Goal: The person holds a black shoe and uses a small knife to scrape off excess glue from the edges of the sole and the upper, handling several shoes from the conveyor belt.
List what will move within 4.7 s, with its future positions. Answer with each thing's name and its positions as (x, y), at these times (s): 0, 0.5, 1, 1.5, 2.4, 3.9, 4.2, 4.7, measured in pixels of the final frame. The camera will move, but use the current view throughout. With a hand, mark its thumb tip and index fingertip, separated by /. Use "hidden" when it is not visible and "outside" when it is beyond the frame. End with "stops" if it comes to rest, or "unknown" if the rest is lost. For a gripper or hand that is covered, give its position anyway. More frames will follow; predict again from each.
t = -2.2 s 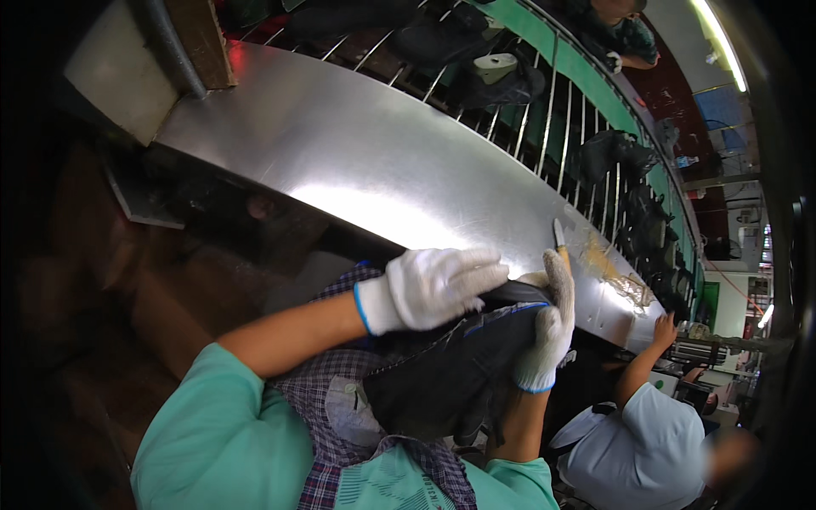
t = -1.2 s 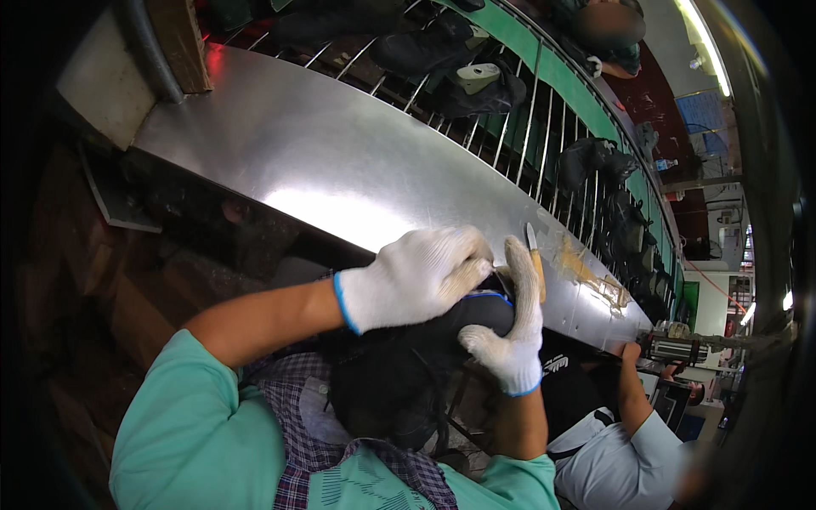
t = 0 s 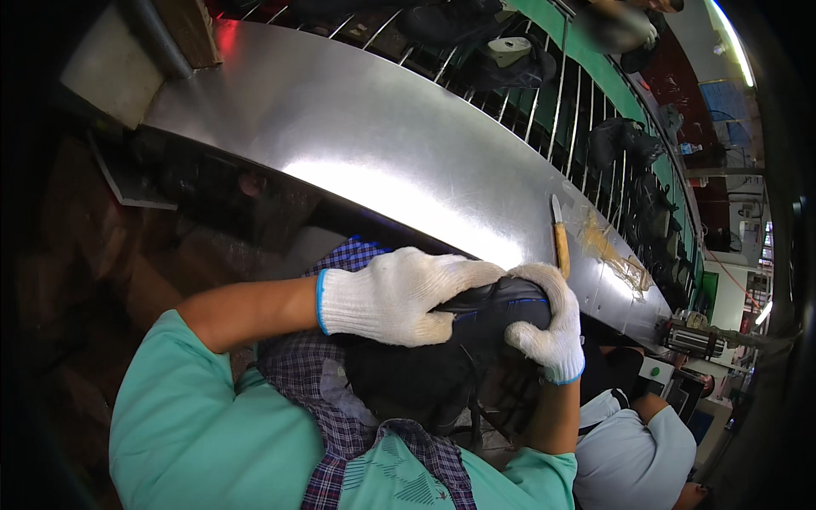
black sneaker with blue heel insert: (440, 344) (435, 336) (402, 328) (481, 351) (431, 332) (430, 344) (417, 328) (586, 212)
left hand: (447, 320)/(497, 267) (387, 330)/(432, 309) (510, 268)/(510, 249) (349, 268)/(416, 252) (485, 236)/(473, 259) (396, 386)/(411, 326) (380, 352)/(419, 250) (530, 297)/(612, 201)
right hand: (497, 336)/(514, 274) (486, 324)/(517, 250) (425, 309)/(554, 192) (520, 473)/(611, 351) (374, 422)/(396, 415) (457, 391)/(446, 333) (414, 347)/(417, 301) (632, 255)/(643, 213)

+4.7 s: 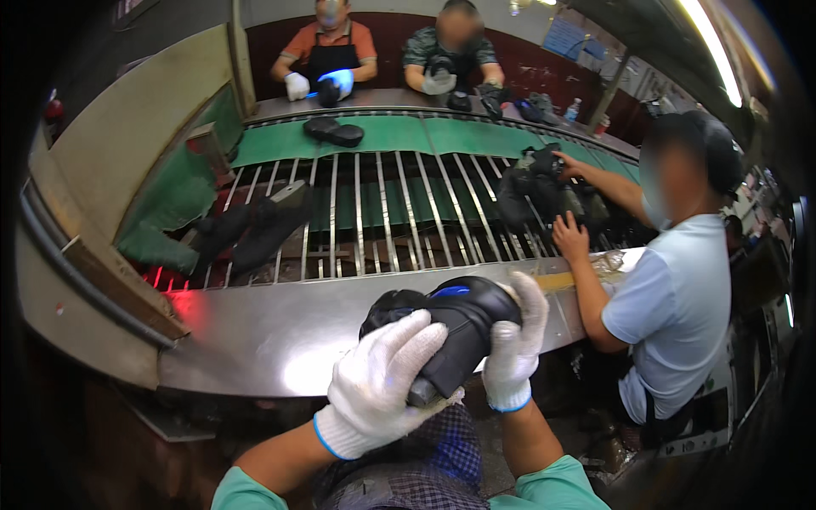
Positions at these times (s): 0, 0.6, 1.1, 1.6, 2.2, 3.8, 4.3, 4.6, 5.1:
black sneaker with blue heel insert: (446, 329) (450, 314) (333, 344) (343, 323) (351, 327) (365, 333) (369, 327) (351, 329) (367, 331)
small knife with wooden handle: (495, 318) (495, 318) (489, 304) (312, 369) (340, 371) (398, 331) (349, 355) (383, 348) (374, 342)
left hand: (453, 395)/(436, 326) (434, 366)/(437, 311) (317, 407)/(289, 395) (314, 378)/(297, 307) (326, 383)/(308, 315) (343, 356)/(335, 297) (342, 351)/(345, 294) (340, 351)/(336, 289) (361, 343)/(363, 292)
right hand: (499, 323)/(504, 277) (452, 249)/(438, 257) (493, 318)/(493, 307) (315, 378)/(307, 388) (361, 390)/(353, 378) (398, 346)/(411, 331) (351, 372)/(371, 366) (385, 367)/(400, 354) (378, 344)/(397, 354)

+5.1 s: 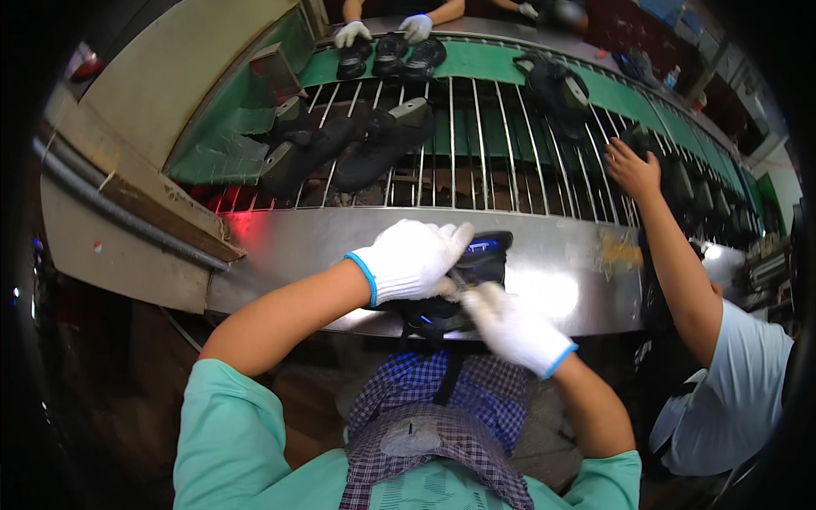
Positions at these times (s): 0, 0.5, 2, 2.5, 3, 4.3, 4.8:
black sneaker with blue heel insert: (456, 274) (428, 268) (450, 315) (601, 154) (581, 153) stops
small knife with wooden handle: (464, 291) hidden (537, 277) stops
black rubber sole: (389, 55) (389, 55) (389, 55) (389, 55) (398, 53) (294, 244) (285, 247)
black rubber sole: (423, 60) (423, 60) (423, 60) (423, 60) (430, 48) (362, 248) (357, 264)
left hand: (448, 288)/(460, 230) (377, 287)/(343, 231) (422, 225)/(430, 214) (296, 196)/(289, 176) (385, 101)/(386, 75) (298, 320)/(269, 289) (348, 302)/(334, 273)
right hand: (469, 294)/(483, 306) (518, 244)/(529, 220) (498, 354)/(484, 328) (588, 173)/(606, 152) (442, 90)/(446, 65) (376, 339)/(368, 299) (415, 198)/(433, 171)

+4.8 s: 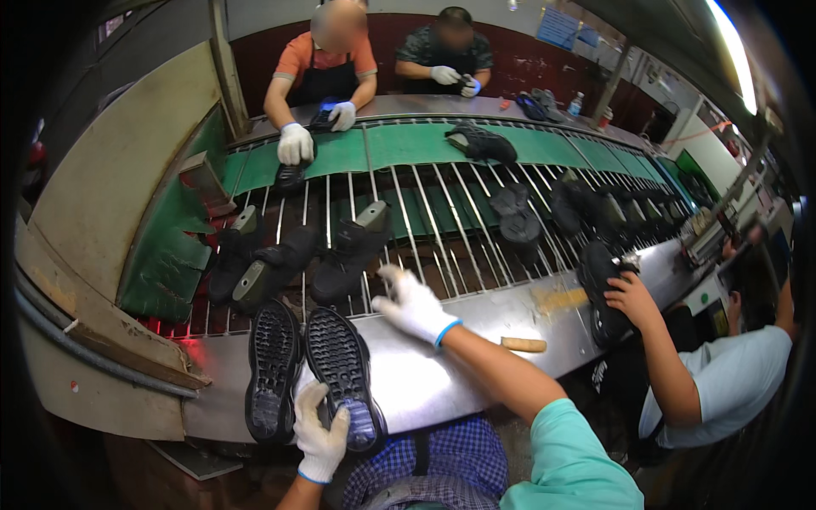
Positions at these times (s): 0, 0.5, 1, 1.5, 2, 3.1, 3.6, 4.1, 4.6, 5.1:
black rubber sole: (343, 376) (341, 375) (341, 370) (351, 360) (356, 378) (398, 428) (433, 444) (434, 440) (409, 435) (351, 461)
black shoe upper on a last: (570, 201) (570, 201) (570, 201) (571, 204) (559, 181) (456, 454) (446, 476) (438, 478) (386, 483) outside
left hand: (343, 412)/(321, 388) (339, 422)/(321, 400) (332, 419)/(315, 398) (340, 426)/(326, 402) (339, 422)/(326, 401) (401, 401)/(401, 370) (436, 494)/(432, 427) (433, 484)/(426, 427) (374, 484)/(355, 411) (348, 493)/(314, 434)
right hand: (377, 303)/(386, 272) (374, 211)/(380, 204) (490, 178)/(504, 157) (573, 217)/(567, 216) (608, 196)/(616, 186) (480, 432)/(442, 437) (475, 460)/(444, 454) (468, 462)/(437, 455) (414, 482)/(411, 450) (357, 451)/(345, 432)

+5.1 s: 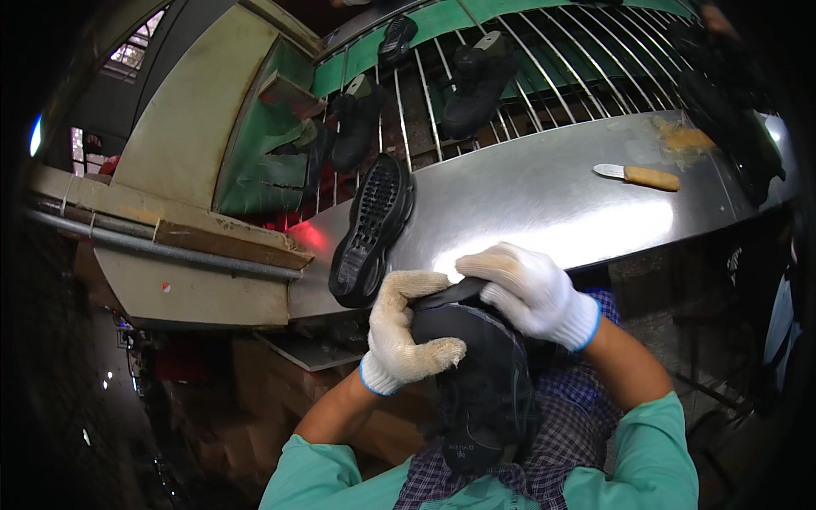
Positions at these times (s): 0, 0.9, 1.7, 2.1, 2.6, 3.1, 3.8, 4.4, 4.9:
black rubber sole: (465, 296) (518, 328) (526, 318) (586, 262) (563, 280) (582, 282) (583, 299) (545, 336) (568, 364)
black shoe upper on a last: (478, 382) (471, 367) (478, 367) (572, 362) (560, 379) (546, 394) (569, 396) (567, 379) (556, 321)
left hand: (460, 352)/(429, 276) (447, 331)/(452, 271) (460, 332)/(462, 272) (564, 283)/(560, 256) (544, 299)/(538, 268) (565, 300)/(555, 281) (562, 332)/(586, 278) (512, 376)/(514, 322) (562, 259)/(576, 284)
right hand: (479, 294)/(464, 264) (530, 359)/(522, 291) (541, 339)/(537, 292) (582, 322)/(599, 215) (589, 275)/(586, 226) (589, 324)/(573, 267) (615, 350)/(603, 268) (627, 319)/(663, 216) (563, 398)/(579, 354)

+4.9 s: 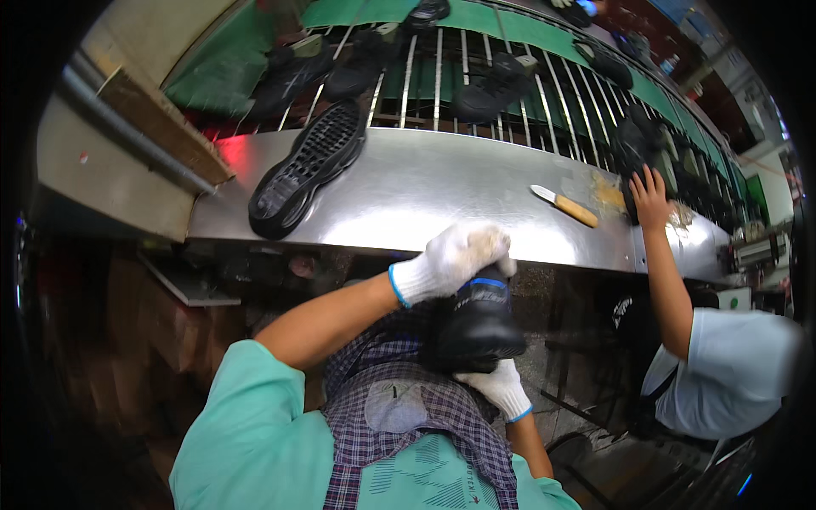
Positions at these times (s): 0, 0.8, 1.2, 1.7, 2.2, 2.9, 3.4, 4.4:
black rubber sole: (477, 342) (460, 371) (473, 361) (472, 350) (476, 365) (590, 241) (522, 206) (498, 227)
black shoe upper on a last: (472, 300) (471, 302) (470, 290) (470, 301) (468, 326) (479, 232) (482, 225) (449, 231)
left hand: (505, 242)/(508, 268) (478, 332)/(487, 290) (465, 372)/(465, 338) (466, 365)/(457, 327) (456, 365)/(445, 307) (457, 313)/(454, 149) (519, 289)/(531, 253) (475, 322)/(498, 317)
right hand: (460, 377)/(477, 340) (449, 388)/(461, 378) (458, 400)/(478, 349) (472, 380)/(492, 326) (498, 381)/(485, 332) (555, 222)/(548, 178) (555, 248)/(566, 229) (491, 205)/(488, 194)

